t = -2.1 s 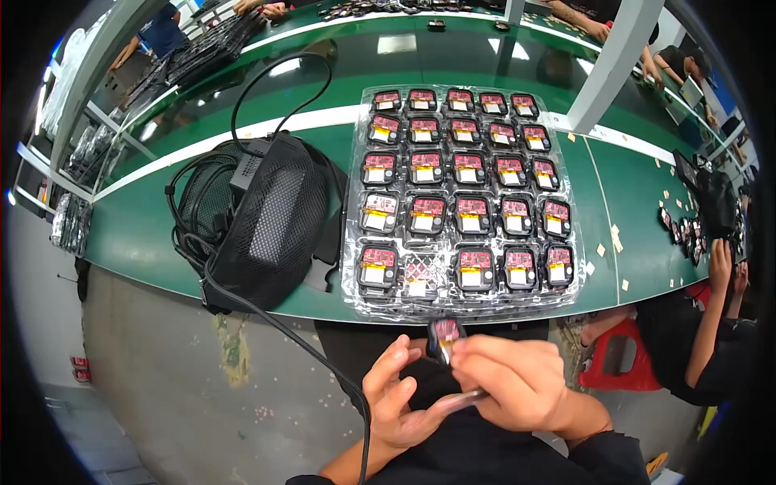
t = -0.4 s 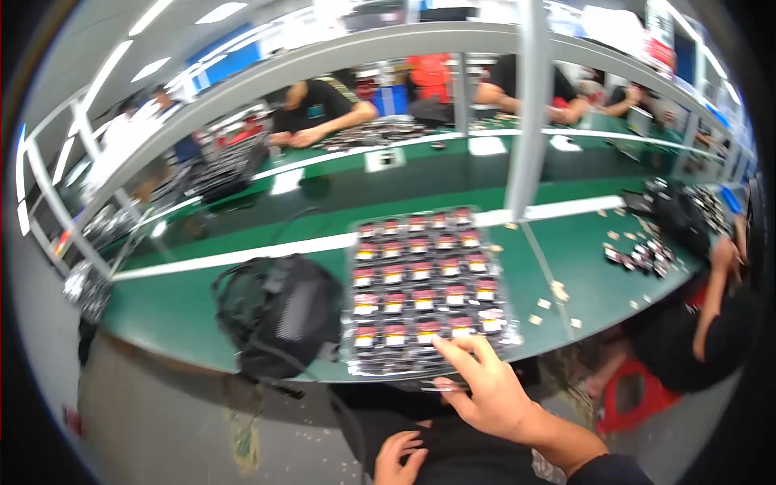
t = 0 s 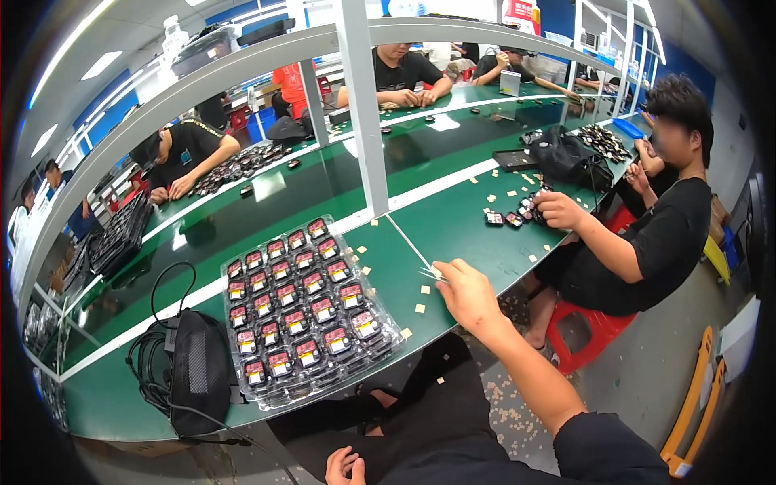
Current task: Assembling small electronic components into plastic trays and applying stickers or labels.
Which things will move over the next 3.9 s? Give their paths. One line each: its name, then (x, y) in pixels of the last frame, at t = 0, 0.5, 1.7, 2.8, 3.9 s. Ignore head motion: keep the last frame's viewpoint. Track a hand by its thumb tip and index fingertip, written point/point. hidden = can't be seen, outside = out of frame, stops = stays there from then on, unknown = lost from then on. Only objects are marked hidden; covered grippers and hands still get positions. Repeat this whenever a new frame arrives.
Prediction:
left hand: (360, 460)/(348, 447) (367, 472)/(360, 460) (259, 455)/(260, 458) (256, 460)/(261, 463) (252, 457)/(256, 460)
right hand: (440, 284)/(438, 266) (429, 288)/(431, 265) (46, 245)/(37, 235) unknown

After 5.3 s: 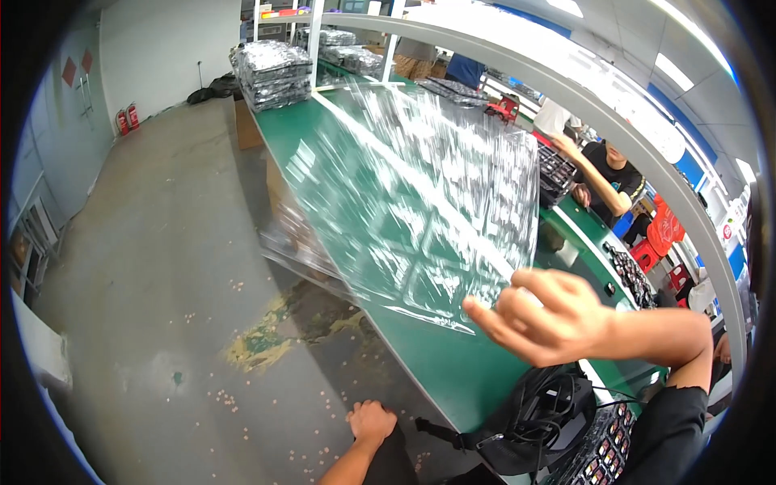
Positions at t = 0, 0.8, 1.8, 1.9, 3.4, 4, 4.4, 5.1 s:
clear plastic tray: (406, 212) (415, 290) (415, 290) (415, 290) hidden hidden hidden hidden
clear plastic tray: hidden hidden hidden hidden (577, 283) (587, 463) (582, 448) (600, 464)
left hand: (385, 410)/(379, 410) (386, 406)/(380, 405) (375, 412)/(371, 411) (374, 414)/(370, 412) (401, 410)/(393, 407) (418, 478)/(421, 462) outside outside
right hand: (512, 314)/(476, 299) (664, 140)/(679, 112) (508, 5)/(512, 0) (505, 9)/(508, 5) (707, 341)/(710, 333) (624, 483)/(628, 480) (619, 483)/(623, 467) outside

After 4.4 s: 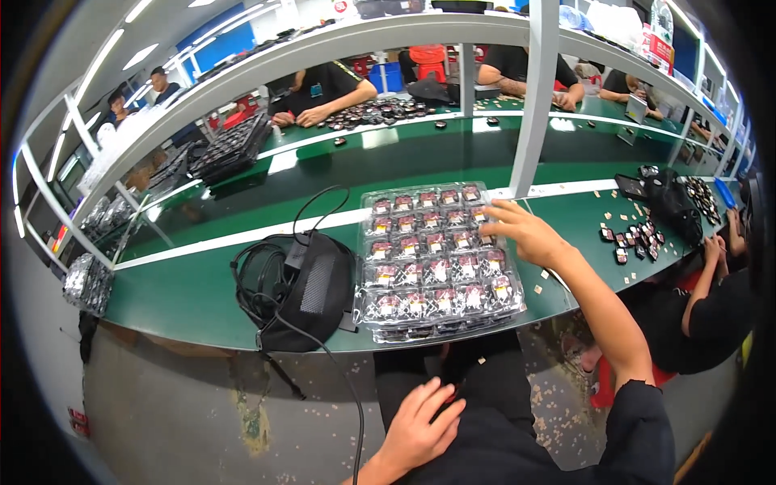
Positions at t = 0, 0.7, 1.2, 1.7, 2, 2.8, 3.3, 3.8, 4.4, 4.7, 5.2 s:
metal tweezers: (559, 279) (546, 263) (569, 233) hidden hidden (484, 358) (488, 352) (491, 354) (489, 352) (489, 351) hidden
black module with red circuit board: hidden (618, 256) (618, 256) (616, 258) (550, 310) (463, 354) (479, 355) (481, 356) (482, 356) (484, 351) (381, 312)
left hand: (451, 418)/(457, 400) (467, 328)/(464, 296) (480, 336)/(474, 309) (503, 395)/(505, 381) (518, 387)/(511, 343) (472, 380)/(456, 334) (487, 383)/(472, 339) (489, 382)/(480, 336) (489, 378)/(478, 335) (490, 374)/(478, 333) (399, 325)/(380, 312)
right hand: (517, 236)/(487, 226) (546, 264)/(553, 258) (571, 241)/(578, 234) (616, 263)/(624, 256) (546, 329)/(567, 307) (473, 370)/(482, 347) (492, 360)/(498, 346) (492, 362)/(500, 349) (492, 361)/(499, 348) (491, 361)/(497, 347) (500, 335)/(507, 312)

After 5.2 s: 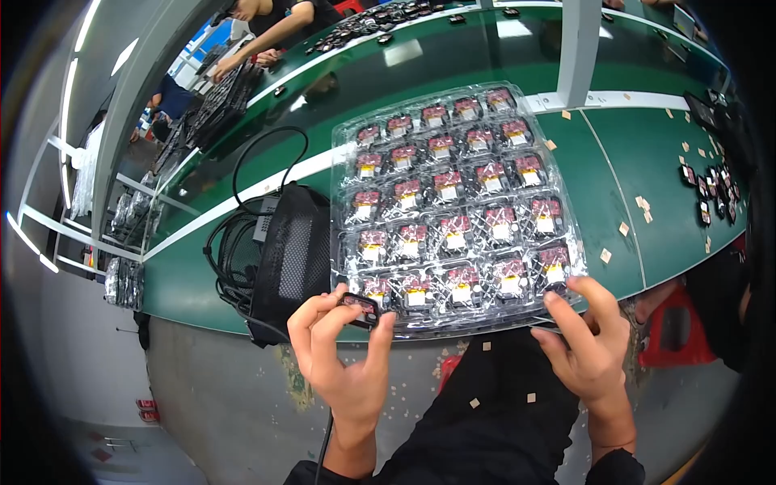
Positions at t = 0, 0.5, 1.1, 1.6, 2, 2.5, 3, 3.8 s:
black module with red circuit board: (359, 310) (370, 293) (366, 298) stops
black module with red circuit board: hidden hidden (701, 214) (701, 214) (701, 214) (701, 214) (665, 240) (612, 286)
black module with red circuit board: hidden hidden hidden hidden hidden hidden (650, 185) (611, 219)
bunch of black electronic modules: (713, 190) (713, 190) (713, 190) (713, 190) (707, 185) (693, 175) (664, 153) (599, 167)
left hand: (392, 321)/(356, 311) (400, 312)/(377, 293) (404, 347)/(356, 313) (532, 425)/(540, 415) (530, 419)/(539, 400) (533, 417)/(545, 398) (530, 413)/(544, 397) (566, 400)/(582, 383)
right hand: (542, 332)/(556, 303) (546, 309)/(559, 293) (660, 234)/(665, 214) (735, 190)/(736, 182) (724, 180)/(721, 169) (706, 177)/(704, 162) (660, 176)/(659, 154) (640, 140)/(643, 118)

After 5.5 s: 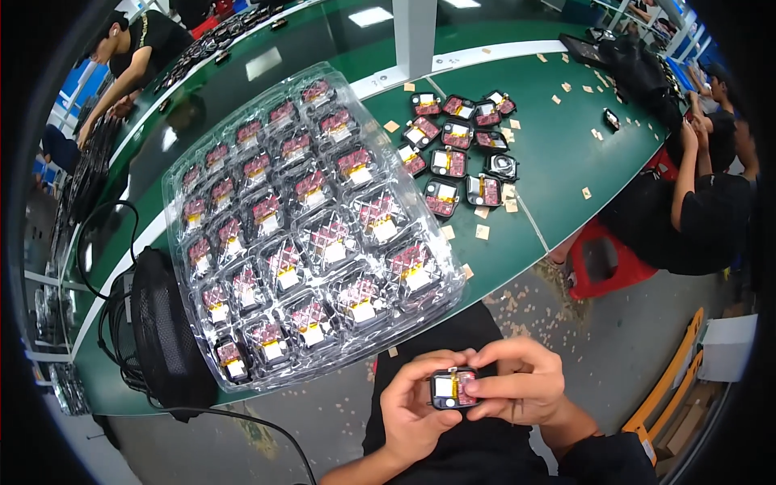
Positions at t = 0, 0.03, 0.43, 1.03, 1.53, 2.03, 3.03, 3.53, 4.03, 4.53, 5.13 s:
metal tweezers: hidden hidden (446, 377) (448, 369) (444, 367) (446, 367) (441, 367) (441, 369) (469, 291) (491, 204) (510, 225)
black module with red circuit board: (453, 389) (448, 389) (429, 386) (427, 386) (425, 384) (429, 382) (424, 380) (424, 382) (375, 437) (276, 339) (278, 338)
black module with red circuit board: (484, 190) (484, 190) (484, 190) (484, 190) (484, 190) (484, 190) (484, 190) (484, 190) (484, 190) (481, 191) (491, 221)
left hand: (458, 416)/(443, 356) (456, 417)/(438, 360) (436, 413)/(403, 358) (430, 411)/(405, 360) (427, 407)/(404, 357) (433, 406)/(411, 355) (431, 397)/(410, 353) (433, 401)/(411, 356) (416, 453)/(351, 432) (313, 351)/(280, 358) (320, 366)/(289, 353)
right hand: (464, 415)/(466, 381) (460, 418)/(463, 380) (464, 376)/(454, 365) (468, 370)/(462, 362) (464, 364)/(460, 360) (464, 367)/(461, 362) (460, 367)/(455, 360) (458, 370)/(454, 364) (521, 338)/(527, 327) (489, 224)/(493, 195) (493, 237)/(509, 215)

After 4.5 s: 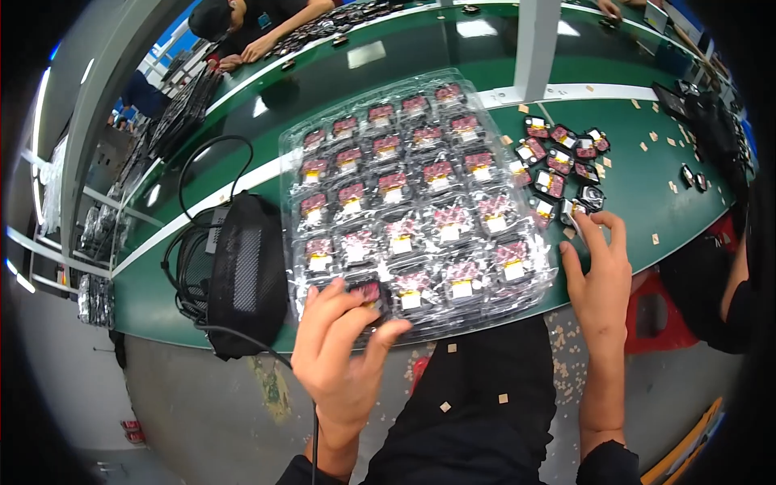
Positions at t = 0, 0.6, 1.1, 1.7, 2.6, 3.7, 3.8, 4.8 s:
metal tweezers: (577, 227) (589, 249) (547, 315) (475, 396) (478, 367) (485, 375) (498, 368) (588, 228)
black module with red circuit board: (572, 212) (574, 241) (501, 363) (465, 364) (460, 372) (460, 388) (460, 391) (419, 284)
left hand: (396, 318)/(367, 315) (394, 335)/(373, 314) (479, 427)/(455, 347) (463, 370)/(472, 343) (459, 401)/(453, 346) (463, 429)/(452, 365) (463, 435)/(453, 372) (429, 318)/(427, 298)
right hand: (572, 244)/(580, 219) (572, 258)/(590, 240) (489, 402)/(517, 359) (474, 382)/(483, 371) (488, 371)/(493, 360) (507, 367)/(507, 360) (517, 360)/(517, 354) (580, 221)/(597, 197)

